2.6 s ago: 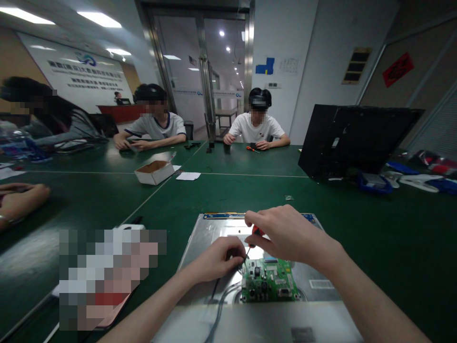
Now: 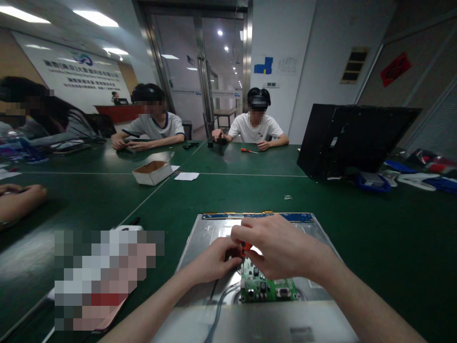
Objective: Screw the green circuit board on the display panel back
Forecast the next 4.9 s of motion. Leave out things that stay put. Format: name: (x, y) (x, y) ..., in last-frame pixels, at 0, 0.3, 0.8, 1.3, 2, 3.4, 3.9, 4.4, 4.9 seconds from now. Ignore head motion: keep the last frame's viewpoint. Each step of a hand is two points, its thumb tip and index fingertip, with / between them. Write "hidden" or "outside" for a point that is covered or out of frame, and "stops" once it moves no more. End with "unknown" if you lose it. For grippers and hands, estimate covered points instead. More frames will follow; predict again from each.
red and black screwdriver: (246, 250) (246, 244) (247, 241) stops
right hand: (248, 252)/(242, 249) (238, 245)/(251, 245) (245, 245)/(242, 239) (248, 236)/(247, 233) (242, 236)/(247, 238) (245, 235)/(249, 234) (242, 242)/(246, 234) (247, 245)/(245, 239) (249, 244)/(241, 230)

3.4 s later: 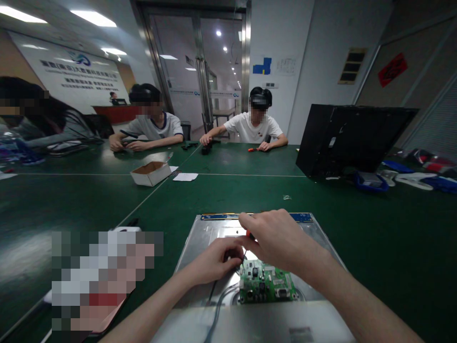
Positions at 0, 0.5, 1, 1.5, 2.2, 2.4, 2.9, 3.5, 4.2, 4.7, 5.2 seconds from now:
right hand: (244, 236)/(248, 234) (240, 242)/(244, 234) (246, 245)/(243, 240) (247, 244)/(240, 230) (241, 239)/(247, 239) (248, 243)/(243, 233) (248, 241)/(243, 230) (243, 244)/(245, 231) (240, 238)/(245, 234) (244, 237)/(245, 232) (244, 241)/(245, 231)

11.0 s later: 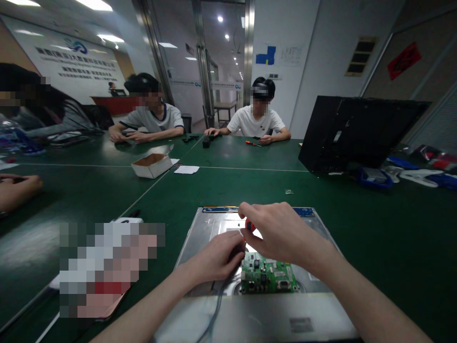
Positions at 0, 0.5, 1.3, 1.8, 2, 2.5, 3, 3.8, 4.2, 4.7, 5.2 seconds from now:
red and black screwdriver: (250, 228) (250, 228) (250, 227) (251, 227) (251, 226) (251, 229) (251, 228) (252, 226) (255, 223) (265, 211) (266, 213)
left hand: (241, 255)/(244, 255) (241, 255)/(244, 255) (241, 254)/(246, 253) (242, 255)/(246, 253) (241, 254)/(246, 254) (242, 254)/(246, 254) (241, 253)/(245, 254) (240, 254)/(245, 254) (240, 255)/(243, 257) (236, 242)/(244, 240) (232, 237)/(241, 234)
right hand: (249, 229)/(246, 225) (248, 230)/(246, 226) (248, 230)/(247, 225) (248, 231)/(247, 225) (248, 231)/(247, 227) (255, 235)/(246, 227) (247, 233)/(247, 224) (249, 232)/(246, 224) (248, 230)/(246, 220) (258, 217)/(259, 206) (258, 218)/(259, 207)

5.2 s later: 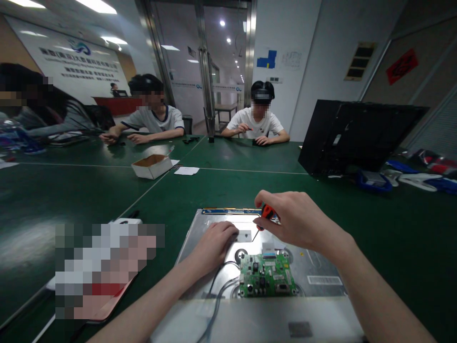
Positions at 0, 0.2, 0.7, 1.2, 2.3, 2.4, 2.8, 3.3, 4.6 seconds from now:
red and black screwdriver: (266, 215) (265, 215) (266, 216) (263, 219) (261, 227) (263, 227) (260, 232) (264, 257) (253, 273)
left hand: (232, 239)/(241, 236) (229, 236)/(234, 239) (243, 253)/(244, 258) (243, 299)/(246, 303) (241, 301)/(246, 303) (242, 300)/(245, 302) (237, 296)/(244, 298) (239, 294)/(245, 296) (236, 292)/(245, 291)
right hand: (258, 220)/(259, 209) (258, 221)/(258, 210) (258, 222)/(259, 211) (256, 225)/(256, 215) (252, 235)/(254, 226) (254, 235)/(256, 226) (253, 241)/(253, 230) (260, 267)/(258, 259) (253, 283)/(248, 277)

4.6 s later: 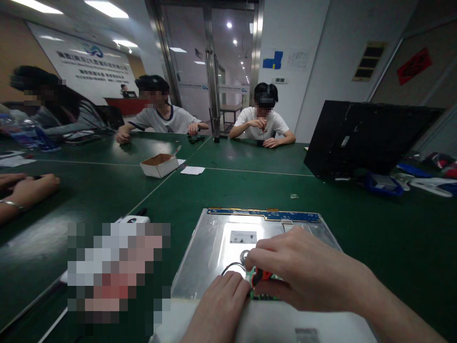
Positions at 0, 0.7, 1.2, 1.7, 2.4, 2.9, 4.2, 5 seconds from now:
left hand: (241, 294)/(251, 292) (241, 295)/(251, 293) (242, 291)/(250, 294) (242, 294)/(250, 295) (243, 298)/(257, 287) (241, 303)/(254, 297) (240, 304)/(255, 294) (239, 307)/(252, 299)
right hand: (261, 285)/(256, 279) (259, 287)/(261, 280) (256, 290)/(262, 283) (254, 287)/(258, 281) (260, 288)/(259, 277) (261, 294)/(263, 282) (271, 294)/(263, 285) (263, 283)/(260, 276)

